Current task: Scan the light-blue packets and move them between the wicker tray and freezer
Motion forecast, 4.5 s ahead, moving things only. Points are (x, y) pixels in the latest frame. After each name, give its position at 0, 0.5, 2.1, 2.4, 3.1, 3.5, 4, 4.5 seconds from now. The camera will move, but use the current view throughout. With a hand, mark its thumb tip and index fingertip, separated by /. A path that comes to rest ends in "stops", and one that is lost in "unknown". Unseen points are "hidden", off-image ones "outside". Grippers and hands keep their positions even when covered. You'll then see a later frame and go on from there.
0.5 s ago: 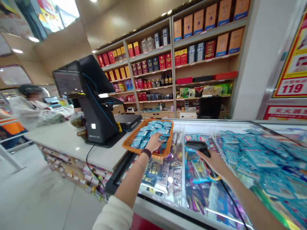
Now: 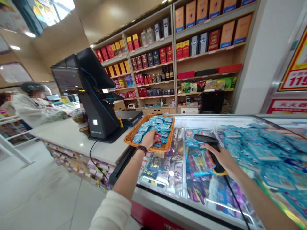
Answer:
black handheld barcode scanner: (211, 144) (212, 144) (205, 146) (231, 145) outside (251, 139) (202, 141) (209, 141)
light-blue packet with red label: (157, 138) hidden (181, 134) (192, 136) (259, 143) hidden hidden hidden
right hand: (203, 144)/(208, 154) (204, 145)/(209, 154) (201, 150)/(208, 159) (224, 145)/(229, 156) outside (240, 138)/(244, 148) (195, 142)/(200, 151) (201, 143)/(205, 151)

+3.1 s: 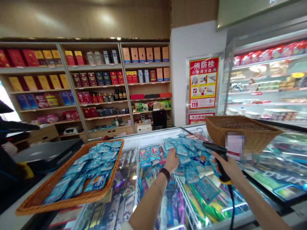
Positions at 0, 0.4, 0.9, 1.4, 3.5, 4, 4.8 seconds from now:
black handheld barcode scanner: (219, 155) (174, 151) (145, 164) (150, 163) (216, 158) (168, 152) (151, 165)
light-blue packet with orange and navy label: (96, 181) (96, 181) (98, 185) hidden (184, 146) hidden hidden
left hand: (180, 156)/(181, 149) (135, 154)/(136, 146) (105, 185)/(102, 181) unknown
right hand: (210, 151)/(215, 160) (168, 152)/(173, 160) (138, 168)/(144, 176) (143, 167)/(148, 174) (208, 156)/(212, 166) (162, 154)/(166, 161) (144, 168)/(150, 176)

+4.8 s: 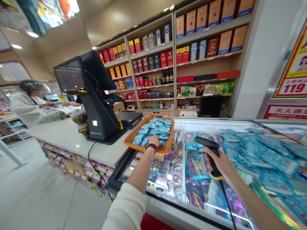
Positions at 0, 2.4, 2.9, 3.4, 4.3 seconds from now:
black handheld barcode scanner: (211, 148) (238, 148) outside (296, 164) (217, 146)
light-blue packet: (161, 142) (197, 142) (248, 142) hidden hidden
left hand: (168, 143)/(159, 138) (201, 146)/(195, 141) (251, 145)/(240, 136) (210, 135)/(211, 128) (164, 138)/(169, 134)
right hand: (203, 148)/(207, 157) (229, 147)/(234, 158) outside unknown

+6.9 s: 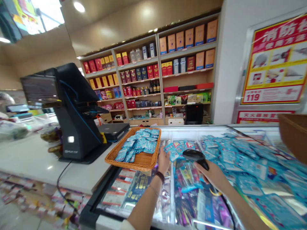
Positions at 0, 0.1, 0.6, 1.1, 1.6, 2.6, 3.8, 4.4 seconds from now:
black handheld barcode scanner: (197, 158) (214, 157) (291, 173) (238, 157) (186, 154) (194, 156) (199, 157) (296, 168)
light-blue packet: hidden (178, 151) (222, 150) hidden hidden hidden hidden hidden
light-blue packet: hidden hidden hidden (149, 148) (150, 145) (173, 152) (171, 154) (215, 152)
right hand: (194, 162)/(199, 170) (209, 159)/(215, 170) (278, 170)/(286, 185) (228, 158)/(234, 171) (181, 156)/(186, 165) (187, 159)/(193, 168) (194, 160)/(200, 170) (279, 165)/(285, 180)

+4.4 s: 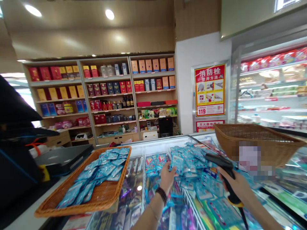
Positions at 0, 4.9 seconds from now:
black handheld barcode scanner: (224, 167) (228, 175)
left hand: (177, 166)/(174, 163) (193, 172)/(188, 157)
right hand: (215, 166)/(221, 178) (219, 173)/(224, 185)

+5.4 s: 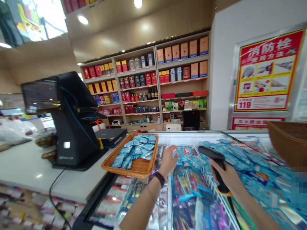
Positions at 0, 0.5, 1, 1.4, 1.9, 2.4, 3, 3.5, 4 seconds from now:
black handheld barcode scanner: (215, 159) (187, 161) (190, 163) (191, 163) (191, 163) (190, 163) (187, 165) (210, 163) (262, 173)
light-blue packet: hidden (143, 150) (145, 150) (142, 148) (158, 145) (170, 153) (167, 153) (173, 154) (211, 157)
left hand: (177, 155)/(179, 147) (146, 153)/(141, 150) (145, 156)/(142, 155) (141, 153)/(141, 157) (156, 148)/(158, 152) (169, 155)/(169, 157) (167, 156)/(167, 156) (174, 157)/(173, 158) (213, 159)/(210, 162)
right hand: (207, 159)/(212, 169) (181, 162)/(185, 170) (184, 164)/(188, 173) (185, 164)/(189, 173) (185, 164)/(189, 172) (184, 166)/(190, 176) (182, 168)/(189, 178) (204, 163)/(210, 174) (252, 171)/(258, 185)

